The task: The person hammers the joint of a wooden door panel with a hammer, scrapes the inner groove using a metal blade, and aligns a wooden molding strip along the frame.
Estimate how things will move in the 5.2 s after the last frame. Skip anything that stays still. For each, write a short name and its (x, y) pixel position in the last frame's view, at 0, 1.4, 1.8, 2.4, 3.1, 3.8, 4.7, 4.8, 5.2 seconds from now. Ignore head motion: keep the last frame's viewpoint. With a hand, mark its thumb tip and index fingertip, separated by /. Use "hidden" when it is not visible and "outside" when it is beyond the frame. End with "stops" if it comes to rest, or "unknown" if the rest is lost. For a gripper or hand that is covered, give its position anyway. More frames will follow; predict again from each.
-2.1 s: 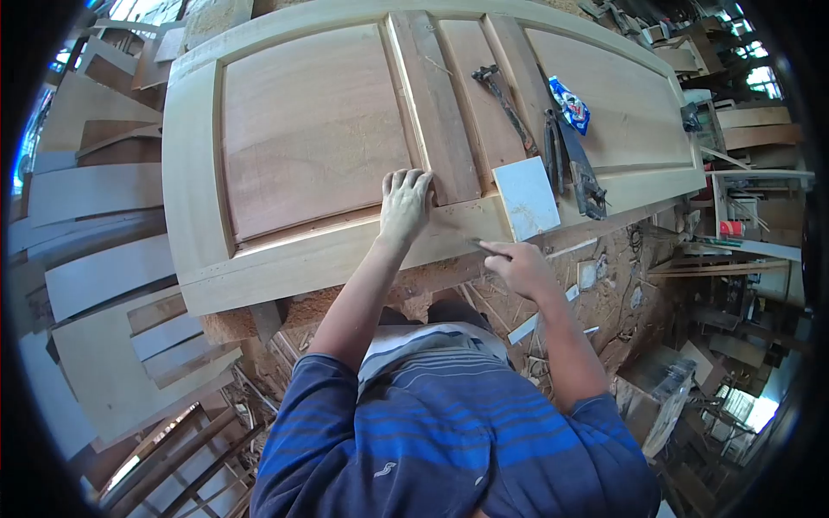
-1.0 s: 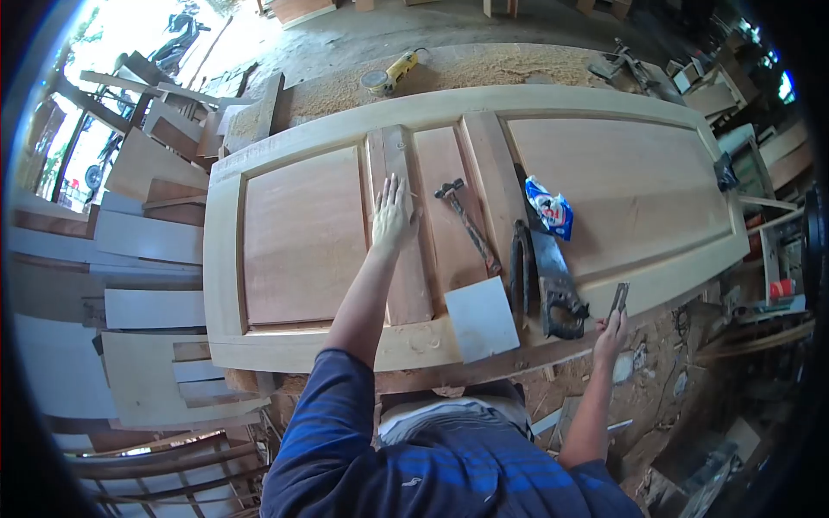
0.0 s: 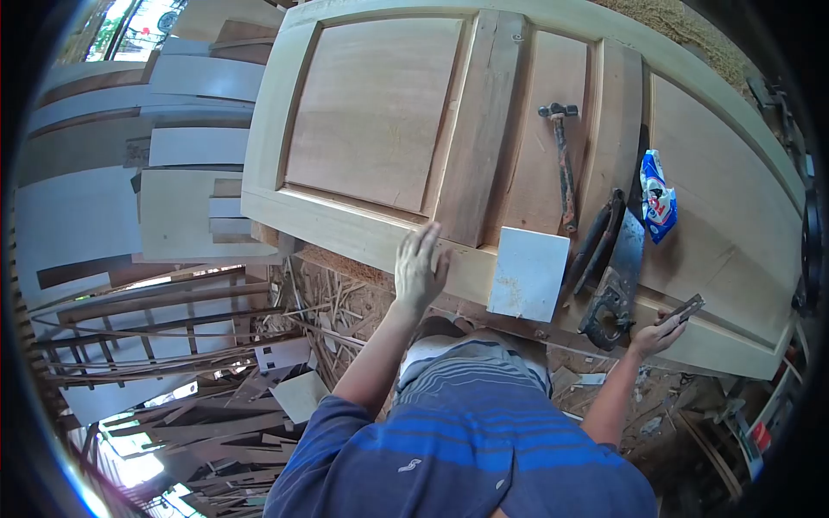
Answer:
flat metal plane blade: (684, 311) (415, 249) (389, 242) (399, 252) stops
long wooden molding strip: hidden (190, 320) (190, 320) (190, 320) (190, 320) (170, 337) (257, 471) (270, 481) (337, 496)
left hand: (447, 250)/(439, 230) (315, 308)/(308, 302) (285, 359)/(285, 355) (254, 373)/(258, 377) (258, 399)/(261, 402) (220, 374)/(224, 377) (245, 408)/(252, 411) (253, 410)/(263, 414) (264, 398)/(275, 392)
right hand: (679, 318)/(678, 311) (390, 280)/(403, 254) (369, 268)/(362, 249) (248, 341)/(244, 338) (176, 341)/(176, 338) (154, 359)/(160, 363) (198, 460)/(207, 467) (207, 469)/(217, 474) (234, 494)/(252, 497)

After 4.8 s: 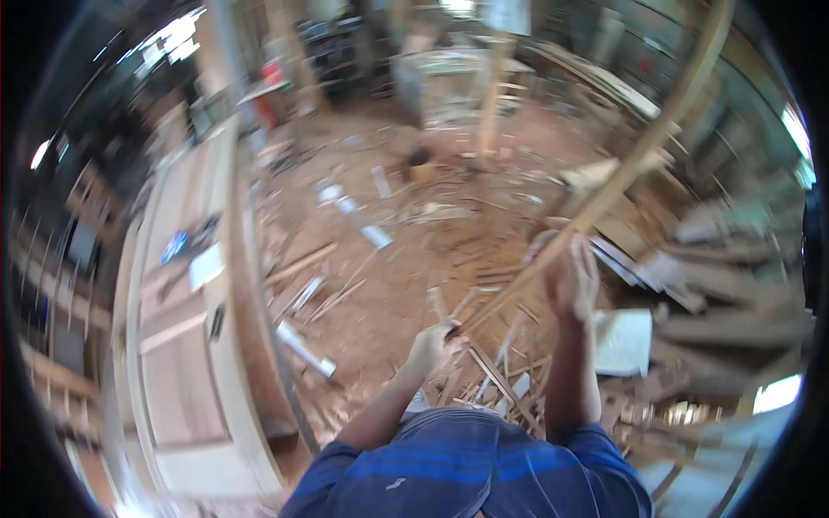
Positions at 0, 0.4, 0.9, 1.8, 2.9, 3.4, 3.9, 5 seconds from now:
long wooden molding strip: (589, 218) (411, 181) (287, 222) (245, 292) (269, 299) (268, 304) (255, 277) (219, 247)
white square tile: (206, 267) (206, 267) (206, 267) (206, 267) (206, 267) (206, 267) (186, 287) (174, 297)
dark long-handled pincers: (191, 253) (191, 253) (191, 253) (191, 253) (191, 253) (185, 264) stops
left hand: (467, 340)/(457, 328) (364, 332)/(356, 331) (305, 348)/(303, 367) (235, 364)/(227, 369) (232, 355)/(228, 359) (233, 347)/(227, 350) (236, 351)/(231, 356) (220, 206)/(217, 206)
right hand: (575, 233)/(550, 220) (347, 173)/(340, 175) (259, 181)/(258, 192) (212, 266)/(220, 275) (197, 240)/(191, 234) (194, 275)/(187, 265) (200, 278)/(185, 273) (252, 180)/(250, 179)

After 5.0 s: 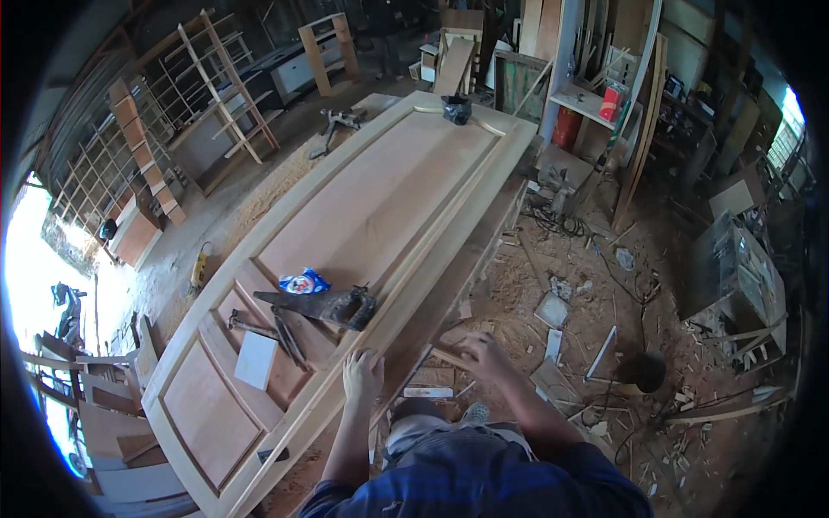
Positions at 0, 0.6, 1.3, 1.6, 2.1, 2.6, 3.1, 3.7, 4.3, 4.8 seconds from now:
long wooden molding strip: (365, 332) (409, 265) (428, 225) (436, 215) (438, 209) (439, 203) (418, 225) (389, 288) (416, 356) (410, 346)
left hand: (381, 360)/(376, 353) (439, 251)/(430, 239) (426, 254)/(419, 249) (427, 245)/(422, 241) (418, 249)/(414, 245) (418, 250)/(416, 247) (420, 244)/(418, 236) (370, 323)/(377, 317) (398, 384)/(408, 361) (456, 313)/(465, 300)
right hand: (463, 356)/(463, 346) (513, 250)/(511, 247) (511, 137)/(515, 133) (506, 134)/(508, 133) (510, 132)/(509, 134) (511, 133)/(509, 133) (490, 156)/(480, 148) (490, 164)/(488, 161) (568, 213)/(561, 207) (566, 282)/(559, 276)

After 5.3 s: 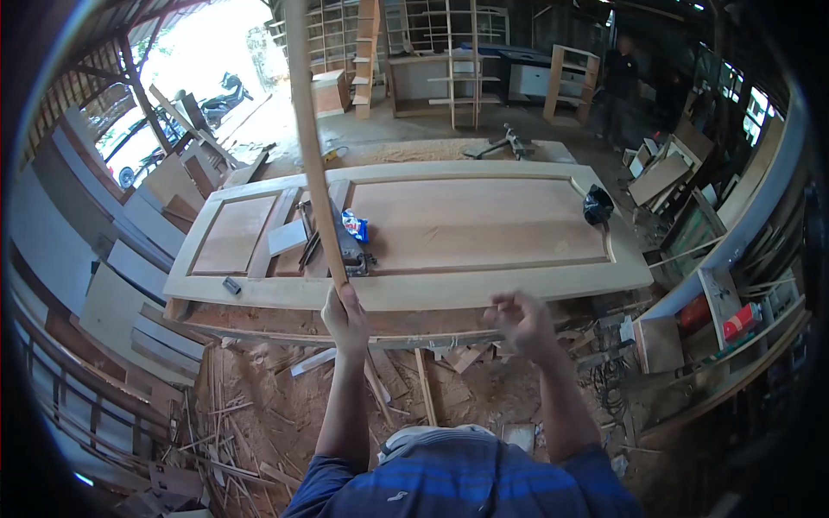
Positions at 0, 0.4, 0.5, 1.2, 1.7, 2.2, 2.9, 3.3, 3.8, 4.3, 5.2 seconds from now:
long wooden molding strip: (326, 227) (297, 214) (304, 206) (427, 231) (424, 295) (457, 298) (512, 275) (485, 270) (481, 262) (485, 259) (489, 256)
left hand: (345, 284)/(355, 298) (320, 330)/(320, 335) (319, 336)/(322, 340) (271, 354)/(266, 347) (318, 315)/(316, 301) (348, 302)/(351, 299) (463, 286)/(461, 268) (427, 284)/(426, 279) (414, 284)/(413, 275) (418, 282)/(419, 274) (421, 281)/(421, 274)
right hand: (489, 317)/(494, 301) (384, 207)/(387, 172) (354, 211)/(360, 167) (407, 228)/(398, 235) (400, 290)/(399, 297) (488, 284)/(480, 295) (585, 280)/(583, 274) (558, 276)/(558, 270) (620, 272)/(621, 271) (623, 266)/(623, 265) (623, 262)/(623, 262)

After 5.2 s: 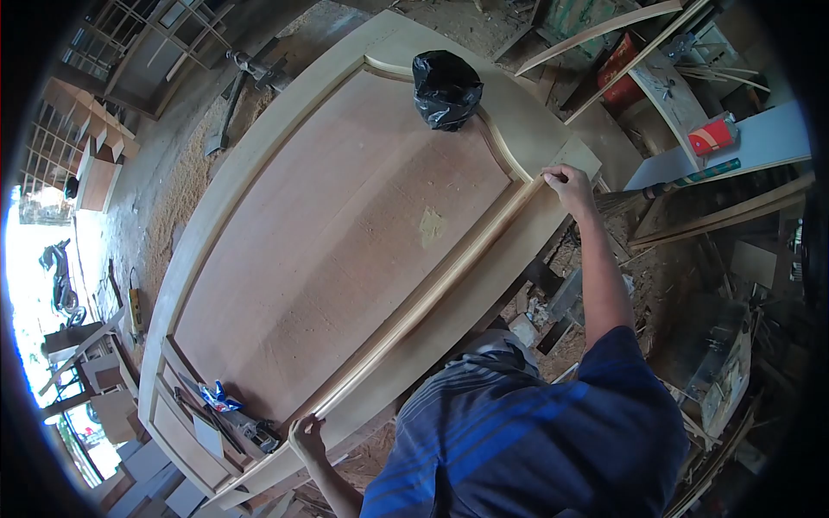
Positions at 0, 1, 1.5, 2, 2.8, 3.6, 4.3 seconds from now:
flat metal plane blade: (241, 488) (241, 488) (241, 488) (241, 488) (262, 492) hidden hidden
long wooden molding strip: (350, 385) (304, 426) (292, 443) (272, 453) (284, 444) (302, 436) (309, 429)
hand saw: (247, 429) (247, 429) (247, 429) (247, 429) (247, 429) (229, 419) (233, 428)
left hand: (320, 423)/(312, 417) (318, 419)/(311, 416) (317, 424)/(309, 420) (255, 488)/(251, 488) (261, 486)/(263, 485) (242, 421)/(237, 421) (278, 441)/(265, 438)
right hand: (546, 176)/(544, 172) (549, 170)/(548, 164) (344, 399)/(335, 389) (328, 424)/(310, 415) (327, 423)/(316, 417) stops

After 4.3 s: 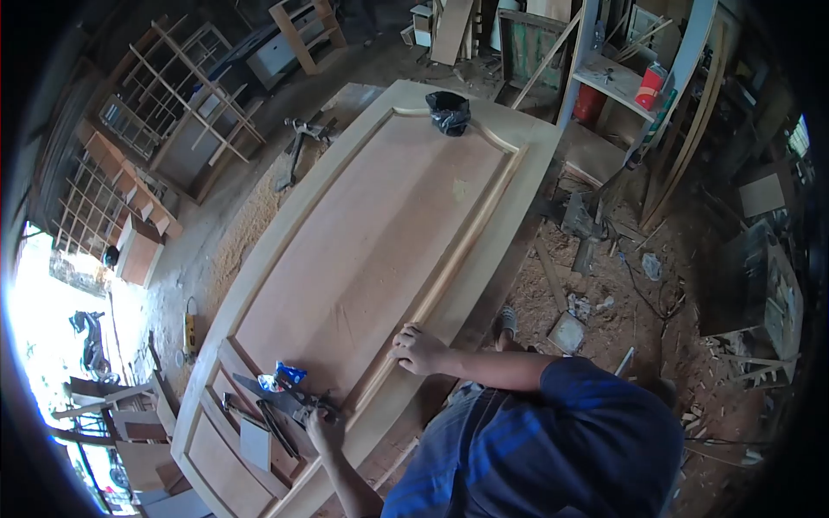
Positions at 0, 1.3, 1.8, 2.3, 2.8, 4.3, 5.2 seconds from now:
long wooden molding strip: (378, 376) (379, 372) (434, 283) (477, 200) (475, 188) (472, 201) (468, 217)
hand saw: (291, 403) (415, 241) (557, 122) (518, 99) (505, 108) stops
left hand: (341, 413)/(327, 412) (406, 333)/(413, 325) (500, 202)/(492, 195) (517, 160)/(510, 155) stops
right hand: (400, 364)/(392, 357) (436, 294)/(437, 288) (568, 140)/(581, 143) (532, 119)/(541, 115) (523, 125)/(530, 119) stops

